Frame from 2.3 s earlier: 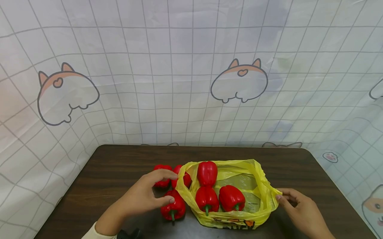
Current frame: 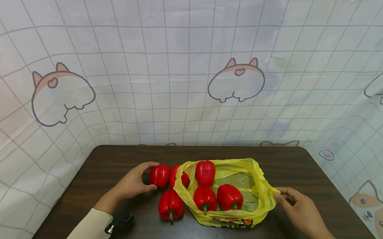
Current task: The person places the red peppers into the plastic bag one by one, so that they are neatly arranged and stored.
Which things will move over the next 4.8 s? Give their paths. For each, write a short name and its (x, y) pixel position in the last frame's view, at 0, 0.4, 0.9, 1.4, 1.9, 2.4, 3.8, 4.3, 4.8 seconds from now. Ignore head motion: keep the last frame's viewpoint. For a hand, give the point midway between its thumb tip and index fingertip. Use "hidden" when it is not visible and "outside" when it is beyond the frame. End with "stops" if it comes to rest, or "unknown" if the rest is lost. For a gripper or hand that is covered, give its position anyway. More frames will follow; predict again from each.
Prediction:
red bell pepper: (160, 175) (158, 174) (159, 165) (171, 160) (184, 157) (200, 159) (224, 169) (225, 170) (226, 173)
left hand: (159, 173) (157, 172) (157, 164) (168, 160) (181, 157) (196, 159) (222, 166) (223, 168) (223, 170)

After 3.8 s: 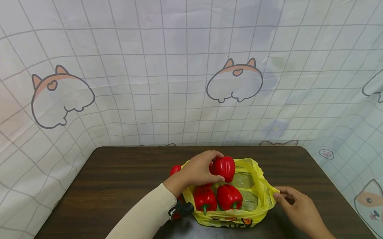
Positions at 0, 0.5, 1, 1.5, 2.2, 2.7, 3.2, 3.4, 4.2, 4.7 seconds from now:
left hand: (221, 166) (223, 167) (223, 170) (220, 170) (202, 172) (185, 177) (172, 185) (170, 190) (169, 201) (167, 202)

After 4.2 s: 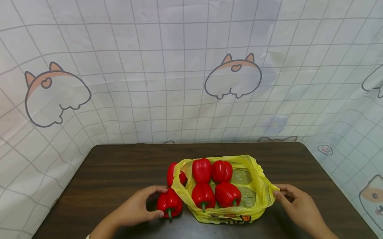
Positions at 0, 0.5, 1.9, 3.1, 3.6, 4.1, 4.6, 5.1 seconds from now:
red bell pepper: (169, 204) (168, 205) (189, 181) (228, 182) (240, 182) (248, 184) (249, 185) (251, 187)
left hand: (167, 199) (166, 200) (186, 182) (224, 181) (235, 181) (243, 184) (244, 185) (247, 186)

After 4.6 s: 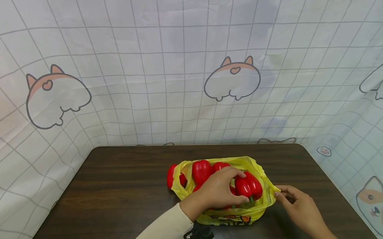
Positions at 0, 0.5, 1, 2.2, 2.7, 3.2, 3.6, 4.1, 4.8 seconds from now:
red bell pepper: (248, 186) (251, 188) (250, 195) (246, 193) stops
red bell pepper: (176, 177) (176, 177) (176, 177) (176, 177) (176, 177) (176, 177) (176, 177) (175, 176) (167, 164)
left hand: (244, 186) (247, 187) (247, 192) (204, 168) (186, 164) (171, 164) (171, 171) (174, 174) (166, 164)

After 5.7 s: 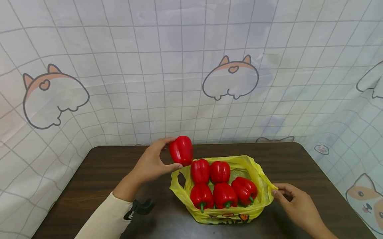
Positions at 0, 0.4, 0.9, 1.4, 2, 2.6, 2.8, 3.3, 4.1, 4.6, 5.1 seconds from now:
red bell pepper: (181, 151) (192, 151) (206, 155) (220, 161) (229, 164) (236, 166) (237, 167) (240, 164) (241, 166) (241, 170) (240, 172)
left hand: (179, 151) (189, 152) (203, 155) (216, 160) (226, 163) (232, 165) (233, 165) stops

